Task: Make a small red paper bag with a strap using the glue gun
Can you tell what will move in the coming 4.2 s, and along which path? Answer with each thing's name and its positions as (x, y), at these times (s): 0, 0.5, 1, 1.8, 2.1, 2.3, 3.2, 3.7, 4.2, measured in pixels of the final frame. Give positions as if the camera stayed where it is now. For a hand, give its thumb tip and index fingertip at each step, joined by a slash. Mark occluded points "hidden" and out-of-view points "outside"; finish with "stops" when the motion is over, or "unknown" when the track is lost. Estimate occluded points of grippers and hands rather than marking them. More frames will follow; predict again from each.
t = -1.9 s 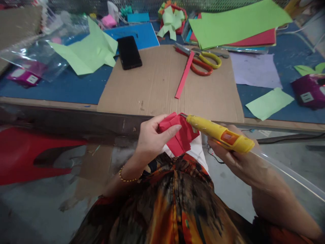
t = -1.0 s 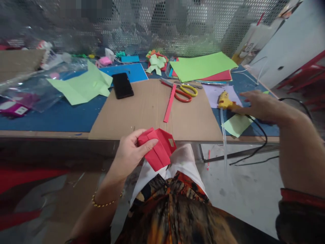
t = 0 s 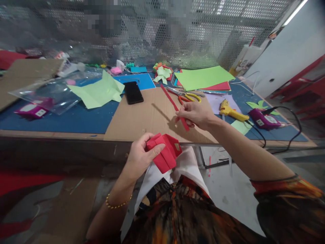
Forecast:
folded red paper bag: (165, 152) (175, 157) (180, 163) (183, 165) stops
red paper strip: (174, 106) (235, 104) (217, 99) (214, 100) (212, 101) (210, 100) (208, 98) (204, 97) (202, 97)
left hand: (227, 140)/(219, 141) (234, 142)/(229, 137) (242, 151)/(237, 145) (245, 155)/(240, 148) (244, 154)/(240, 148) (244, 154)/(240, 147) (241, 154)/(240, 145) stops
right hand: (231, 110)/(243, 111) (250, 119)/(251, 120) (241, 131)/(240, 129) (234, 131)/(239, 131) (234, 130)/(238, 132) (232, 129)/(237, 132) (232, 128)/(239, 132) (230, 127)/(237, 132) (229, 129)/(235, 132)

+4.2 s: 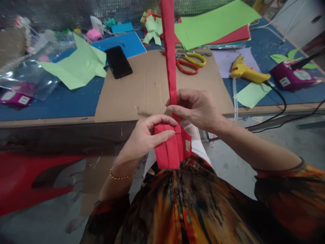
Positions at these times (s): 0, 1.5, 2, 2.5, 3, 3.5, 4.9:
folded red paper bag: (172, 145) (167, 141) (166, 137) (167, 133) (168, 134) (171, 138) (169, 147)
red paper strip: (171, 58) (164, 100) (162, 98) (165, 96) (166, 92) (170, 84) (230, 72)
left hand: (237, 126)/(237, 121) (235, 121)/(232, 108) (231, 119)/(230, 105) (232, 117)/(229, 103) (232, 118)/(228, 100) (236, 119)/(230, 100) (234, 116)/(230, 104)
right hand: (221, 102)/(230, 105) (234, 118)/(234, 120) (231, 118)/(229, 111) (232, 116)/(232, 107) (233, 105)/(239, 115) (228, 108)/(241, 110) (237, 118)/(241, 118)

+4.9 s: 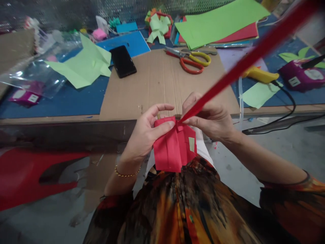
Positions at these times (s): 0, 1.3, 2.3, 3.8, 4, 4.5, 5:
folded red paper bag: (174, 145) (175, 141) (176, 140) (171, 137) (170, 135) (169, 138) (169, 138)
red paper strip: (236, 71) (181, 83) (182, 80) (183, 95) (178, 99) (170, 101) (170, 101)
left hand: (238, 116)/(234, 103) (237, 118)/(235, 103) (240, 118)/(233, 98) (238, 118)/(237, 96) (237, 117)/(236, 96) (237, 119)/(236, 99) (235, 117)/(235, 99)
right hand: (242, 117)/(245, 118) (235, 112)/(244, 114) (235, 111)/(244, 116) (246, 103)/(245, 114) (233, 118)/(242, 126) (238, 121)/(246, 129) (237, 120)/(245, 127)

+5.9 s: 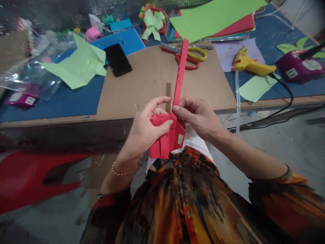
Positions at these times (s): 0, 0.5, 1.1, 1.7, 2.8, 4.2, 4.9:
folded red paper bag: (166, 136) (165, 135) (167, 140) (169, 139) (170, 138) (169, 132) (183, 115)
red paper strip: (180, 77) (175, 97) (174, 102) (174, 100) (174, 99) (166, 89) (123, 95)
left hand: (232, 118)/(233, 95) (230, 116)/(232, 94) (234, 111)/(235, 96) (233, 111)/(236, 96) (234, 111)/(234, 96) (239, 111)/(232, 115) (237, 106)/(227, 110)
right hand: (230, 102)/(240, 110) (227, 110)/(240, 119) (233, 118)/(248, 124) (230, 115)/(247, 123) (228, 110)/(245, 121) (236, 113)/(243, 119) (263, 93)/(260, 103)

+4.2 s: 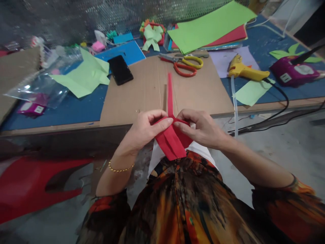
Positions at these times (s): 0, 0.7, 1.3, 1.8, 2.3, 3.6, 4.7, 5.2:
yellow glue gun: (243, 70) (243, 70) (243, 70) (243, 70) (243, 70) (243, 70) hidden (222, 124)
folded red paper bag: (173, 138) (185, 121) (184, 122) (185, 123) (179, 138) (188, 113) (174, 123) (171, 126)
red paper strip: (170, 97) (132, 104) (147, 101) (150, 102) (131, 118) (158, 104) (111, 123) (106, 124)
left hand: (239, 116)/(232, 120) (236, 111)/(227, 116) (241, 113)/(232, 116) (241, 116)/(232, 117) (243, 115)/(233, 118) (229, 113)/(225, 117) (219, 104)/(214, 112) (223, 106)/(217, 111)
right hand: (236, 118)/(243, 123) (260, 99)/(258, 109) (242, 114)/(241, 121) (242, 113)/(241, 120) (239, 115)/(241, 121) (254, 127)/(241, 123) unknown

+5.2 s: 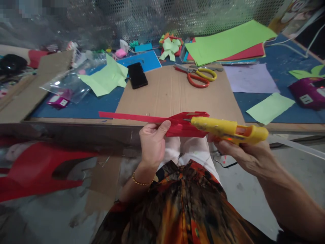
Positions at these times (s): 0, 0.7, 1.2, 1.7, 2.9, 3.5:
yellow glue gun: (230, 130) (230, 135) (231, 141) (227, 152) (228, 151) (224, 152)
folded red paper bag: (184, 125) (191, 123) (192, 121) (201, 121) stops
red paper strip: (132, 117) (143, 115) (143, 116) (154, 113) (153, 113) (150, 115)
left hand: (234, 113)/(226, 117) (241, 118)/(231, 118) (243, 118)/(234, 120) (244, 122)/(236, 122) (240, 122)/(234, 122) (243, 123)/(235, 123)
right hand: (278, 138)/(272, 140) (277, 142)/(275, 142) (279, 148)/(276, 148) (276, 152)/(273, 152) (283, 152)/(280, 156) (278, 152)/(278, 161)

